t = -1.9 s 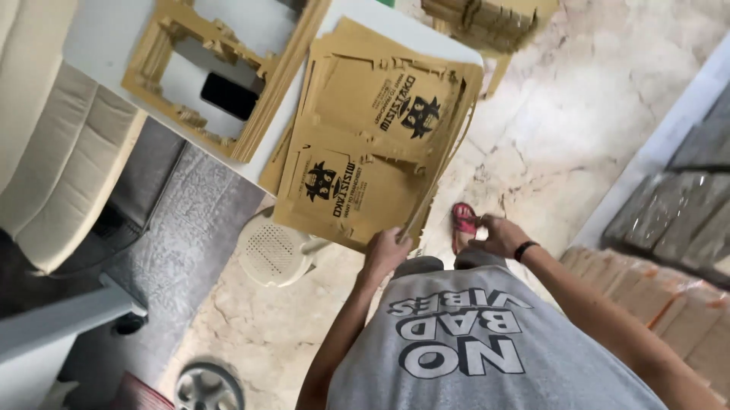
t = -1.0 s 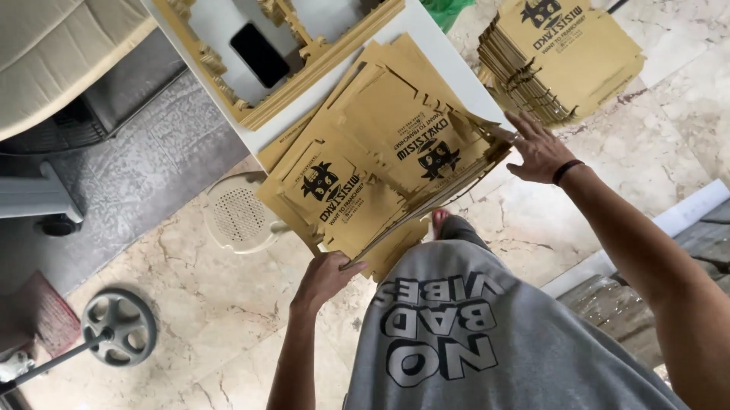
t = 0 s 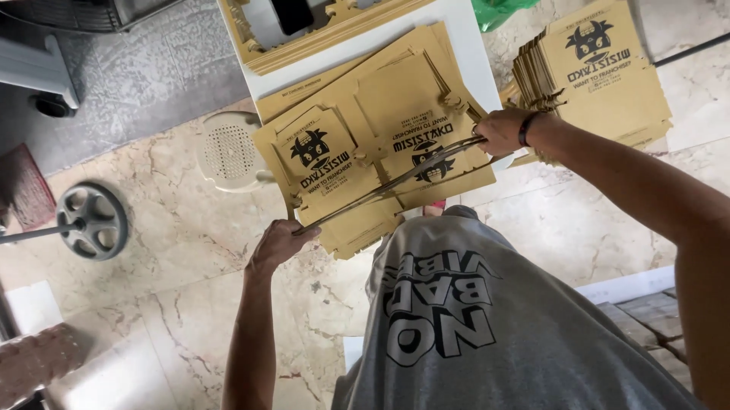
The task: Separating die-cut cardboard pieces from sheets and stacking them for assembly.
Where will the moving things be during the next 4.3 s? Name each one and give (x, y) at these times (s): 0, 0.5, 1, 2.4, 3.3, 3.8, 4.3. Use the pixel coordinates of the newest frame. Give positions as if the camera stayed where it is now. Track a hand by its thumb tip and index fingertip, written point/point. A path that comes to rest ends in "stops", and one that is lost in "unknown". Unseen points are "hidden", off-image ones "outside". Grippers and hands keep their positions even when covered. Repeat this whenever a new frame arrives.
cardboard offcut frame: (388, 184) (384, 187) (380, 203) (351, 116) (377, 191) (373, 165) (372, 160)
left hand: (317, 235)/(308, 244) (319, 232)/(312, 244) (308, 228)/(305, 240) (204, 158)/(200, 175) (313, 247)/(306, 243) (329, 249)/(316, 226) (299, 196)/(290, 161)
right hand: (480, 149)/(493, 147) (485, 141)/(491, 135) (471, 207)/(482, 186) (532, 67)/(588, 67) (485, 204)/(484, 196) (481, 215)/(475, 202) (471, 162)/(495, 151)

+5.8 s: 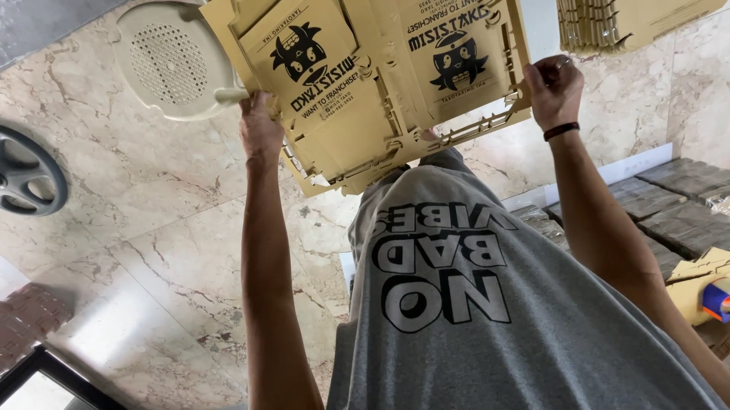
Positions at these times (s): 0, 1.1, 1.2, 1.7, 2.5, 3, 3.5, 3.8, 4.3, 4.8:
right hand: (526, 64)/(535, 66) (510, 45)/(524, 28) (501, 41)/outside (504, 20)/outside (474, 132)/(477, 110) (469, 137)/(472, 131) (471, 129)/(468, 123) (472, 125)/(471, 120) (476, 132)/(477, 124) (478, 133)/(481, 129)

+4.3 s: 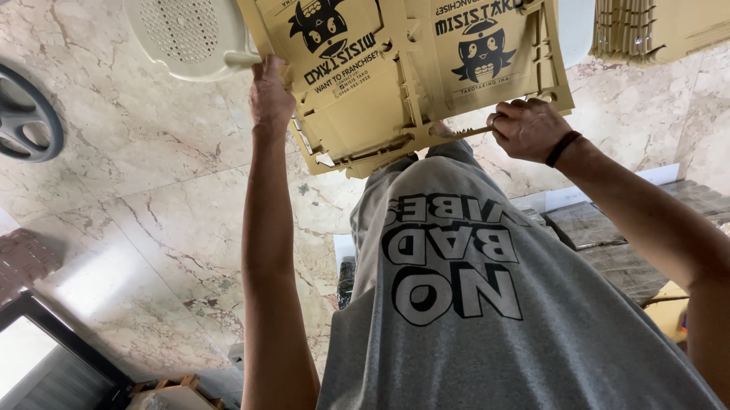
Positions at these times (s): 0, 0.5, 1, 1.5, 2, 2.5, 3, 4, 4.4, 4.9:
cardboard offcut frame: (407, 64) (402, 59) (402, 51) (397, 46) (402, 53) (401, 39) (399, 37) outside outside outside
left hand: (282, 87)/(282, 63) (286, 83)/(281, 62) (285, 87)/(283, 62) (284, 89)/(285, 65) (284, 92)/(283, 65) (279, 80)/(284, 63) (280, 83)/(285, 63) (164, 7)/outside outside outside
right hand: (491, 128)/(492, 120) (492, 130)/(495, 126) (518, 79)/(532, 53) (533, 82)/(552, 57) (535, 92)/(563, 58) (532, 27)/outside (537, 10)/outside outside outside outside

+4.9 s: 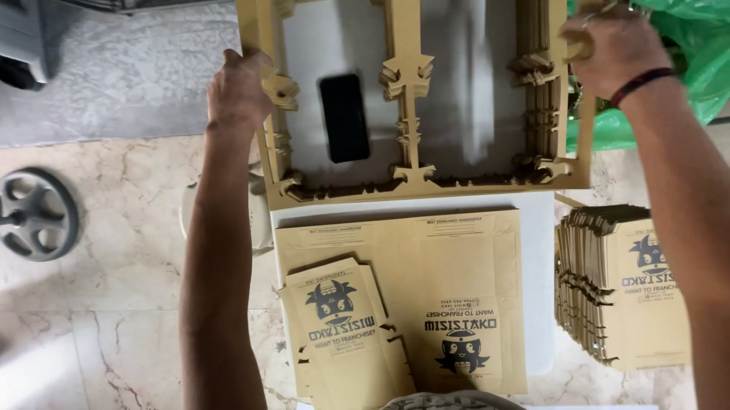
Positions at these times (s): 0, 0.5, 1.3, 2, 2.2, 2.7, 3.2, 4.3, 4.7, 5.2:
cardboard offcut frame: (408, 71) (405, 78) (402, 110) stops
bunch of die-cut box blanks: (344, 336) (344, 336) (344, 336) (381, 381) (499, 394) (729, 350) (646, 294) stops
left hand: (250, 103)/(267, 64) (274, 108)/(280, 79) (291, 328)/(244, 313) outside outside outside/(672, 408) (607, 389)/(587, 363) (328, 377)/(343, 356) (309, 386)/(299, 360) (314, 400)/(301, 368)
right hand: (579, 62)/(564, 38) (545, 82)/(540, 45) (452, 323)/(449, 301) outside/(443, 392) outside outside (651, 375)/(649, 378) (520, 364)/(518, 366) (517, 351)/(518, 357) (515, 351)/(518, 356)

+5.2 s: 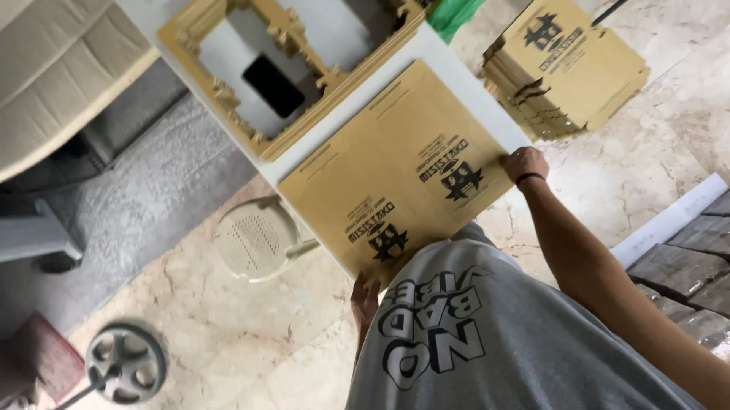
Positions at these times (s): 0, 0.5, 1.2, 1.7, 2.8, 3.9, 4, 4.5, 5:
printed die-cut cardboard sheet: (399, 174) (399, 174) (402, 176) (400, 184) (415, 198) (417, 188) (416, 190) (413, 187) (420, 197)
left hand: (378, 279)/(359, 271) (379, 281)/(361, 272) (367, 284)/(351, 276) (358, 284)/(351, 276) (374, 291)/(344, 288) (476, 158)/(466, 120) (438, 131)/(424, 98) (379, 146)/(366, 120) (310, 203)/(309, 190)
right hand: (503, 157)/(511, 163) (506, 160)/(515, 163) (501, 157)/(515, 157) (504, 181)/(507, 189) (525, 168)/(520, 181) (512, 224)/(518, 223) (522, 219)/(531, 215) (524, 211)/(531, 199) (524, 209)/(531, 203)

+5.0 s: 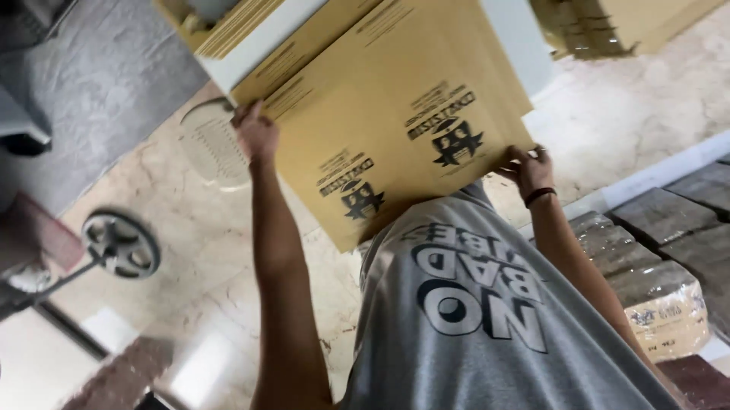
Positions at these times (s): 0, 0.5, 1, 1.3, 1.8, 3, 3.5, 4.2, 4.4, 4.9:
printed die-cut cardboard sheet: (394, 120) (385, 120) (391, 117) (391, 116) (389, 114) (390, 108) (381, 103) (370, 107) (371, 107) (368, 97)
left hand: (262, 115)/(261, 99) (485, 165)/(488, 100) (467, 143)/(489, 105) (453, 153)/(487, 109) (457, 152)/(485, 108) (471, 113)/(461, 67) (467, 112)/(453, 39) (467, 76)/(424, 29) (458, 81)/(424, 33) (452, 78)/(426, 26)
right hand: (509, 148)/(519, 141) (488, 161)/(503, 161) (494, 160)/(500, 163) (490, 159)/(496, 159) (494, 148)/(493, 154) (521, 123)/(519, 136) (487, 109)/(522, 114) (482, 66)/(486, 85) (483, 64)/(488, 79) (479, 17)/(477, 68)

